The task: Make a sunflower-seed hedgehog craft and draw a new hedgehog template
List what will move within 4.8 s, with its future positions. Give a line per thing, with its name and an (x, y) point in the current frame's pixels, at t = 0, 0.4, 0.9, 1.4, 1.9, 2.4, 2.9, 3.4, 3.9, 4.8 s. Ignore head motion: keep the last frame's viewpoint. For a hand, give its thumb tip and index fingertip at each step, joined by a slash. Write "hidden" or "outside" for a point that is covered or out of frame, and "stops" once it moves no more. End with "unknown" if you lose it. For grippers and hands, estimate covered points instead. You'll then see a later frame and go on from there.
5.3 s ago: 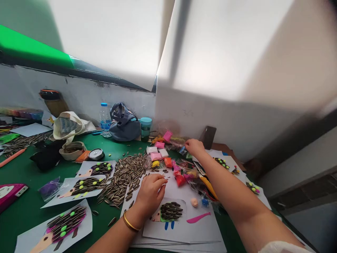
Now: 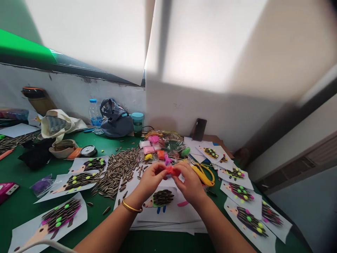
red clay packet: (172, 171) (174, 179) (175, 179) (175, 185) (169, 182) (175, 183) (177, 184) (177, 182) (181, 177) (179, 180)
left hand: (170, 171)/(168, 171) (167, 177)/(165, 178) (167, 181)/(171, 175) (167, 182)/(170, 179) (169, 182)/(170, 181) (168, 180)/(169, 179) (167, 181)/(170, 178) (164, 175)/(166, 172) (161, 170)/(161, 170) (164, 173)/(163, 169)
right hand: (173, 175)/(172, 170) (170, 181)/(168, 174) (172, 178)/(170, 183) (171, 187)/(169, 178) (171, 182)/(169, 185) (173, 181)/(171, 182) (171, 182)/(169, 182) (171, 181)/(169, 180) (176, 176)/(175, 171) (173, 180)/(172, 169)

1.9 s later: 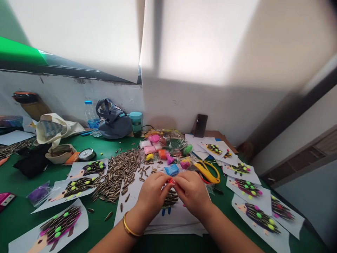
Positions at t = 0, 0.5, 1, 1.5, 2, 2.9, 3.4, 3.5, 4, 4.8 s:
red clay packet: (173, 182) (179, 182) (181, 184) (181, 182) (185, 176) (183, 179) (178, 182) (178, 183) (173, 183) (172, 180)
left hand: (172, 182)/(174, 181) (171, 180)/(173, 179) (170, 182)/(174, 178) (167, 176)/(169, 171) (163, 170)/(164, 171) (166, 174)/(166, 169) (167, 177)/(167, 172) (167, 177)/(168, 174) stops
right hand: (175, 183)/(173, 185) (176, 181)/(174, 183) (175, 183)/(173, 182) (175, 181)/(173, 180) (179, 176)/(178, 171) (177, 180)/(174, 168) (176, 184)/(171, 169) (176, 185)/(170, 169) (176, 186)/(167, 177) (174, 185)/(167, 173)

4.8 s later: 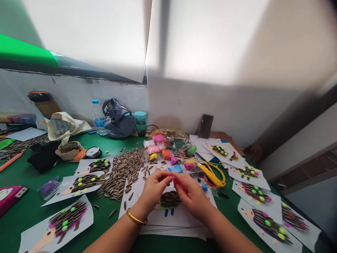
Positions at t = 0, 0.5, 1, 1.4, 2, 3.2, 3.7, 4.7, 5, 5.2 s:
red clay packet: (176, 181) (177, 185) (181, 183) (180, 182) (185, 179) (179, 181) (181, 177) (183, 175) stops
small red clay ball: hidden hidden (170, 176) (169, 174) (167, 173) hidden (159, 169) hidden hidden hidden
left hand: (173, 177)/(173, 176) (174, 178)/(174, 177) (171, 174)/(171, 173) (173, 175)/(171, 174) (172, 175)/(170, 170) (173, 176)/(176, 179) (162, 168)/(162, 165) (167, 171)/(169, 170) stops
right hand: (178, 186)/(171, 173) (176, 188)/(168, 174) (178, 185)/(173, 181) (178, 185)/(174, 173) (181, 180)/(179, 171) (179, 185)/(175, 182) (181, 182)/(177, 179) (176, 194)/(167, 181) (175, 193)/(166, 176) (175, 195)/(166, 181)

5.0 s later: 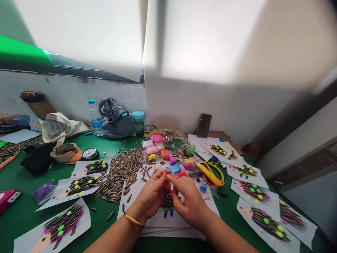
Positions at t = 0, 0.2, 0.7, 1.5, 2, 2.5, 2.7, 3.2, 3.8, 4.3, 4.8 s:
small red clay ball: hidden hidden hidden (168, 178) (169, 178) (174, 181) (174, 183) (175, 186) stops
left hand: (166, 173)/(170, 172) (166, 173)/(169, 172) (162, 170)/(159, 164) (172, 176)/(173, 173) (169, 175)/(168, 177) (176, 181)/(177, 185) (174, 181)/(175, 185) (175, 180)/(175, 191) (176, 182)/(177, 189) (175, 180)/(175, 190) (176, 182)/(176, 192)
right hand: (175, 194)/(165, 177) (175, 196)/(165, 182) (175, 195)/(166, 180) (183, 179)/(183, 172) (181, 180)/(181, 180) (177, 186)/(173, 183) (176, 188)/(172, 181) (176, 188)/(173, 182) (176, 188)/(173, 181) (178, 187)/(172, 180) (176, 188)/(174, 185)

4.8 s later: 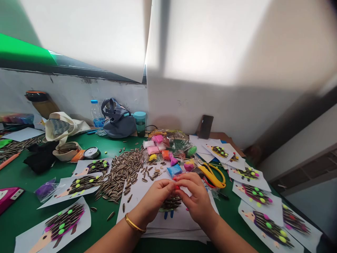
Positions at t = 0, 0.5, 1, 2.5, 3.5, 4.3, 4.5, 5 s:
small red clay ball: (176, 187) (176, 187) (176, 186) (177, 185) (171, 196) (167, 202) stops
left hand: (177, 183)/(177, 193) (176, 182)/(176, 192) (176, 182)/(177, 191) (177, 184)/(178, 189) (158, 166)/(163, 173) (155, 165)/(160, 172) stops
right hand: (177, 189)/(175, 186) (178, 189)/(174, 183) (178, 189)/(175, 182) (178, 190)/(175, 182) (173, 198)/(171, 197) (169, 204)/(167, 202) (168, 203)/(167, 203) (171, 203)/(169, 204)

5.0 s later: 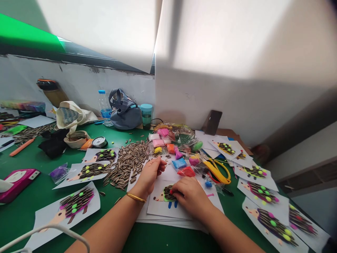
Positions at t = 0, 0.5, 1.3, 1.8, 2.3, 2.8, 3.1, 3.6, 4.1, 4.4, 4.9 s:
left hand: (162, 156)/(165, 164) (162, 157)/(165, 164) (163, 157)/(165, 164) (163, 157)/(166, 165) (163, 158)/(166, 165) (163, 158)/(166, 165) (163, 158)/(166, 165) (163, 158)/(166, 165) (163, 157)/(166, 165) (163, 157)/(166, 165) (175, 171)/(176, 170)
right hand: (175, 193)/(173, 194) (174, 192)/(173, 192) (175, 192)/(175, 192) (173, 193)/(174, 192) (172, 192)/(172, 191) (173, 192)/(171, 194) (172, 193)/(171, 194) (170, 192)/(170, 194) (169, 193)/(169, 194) (182, 181)/(177, 177) (187, 175)/(183, 168)

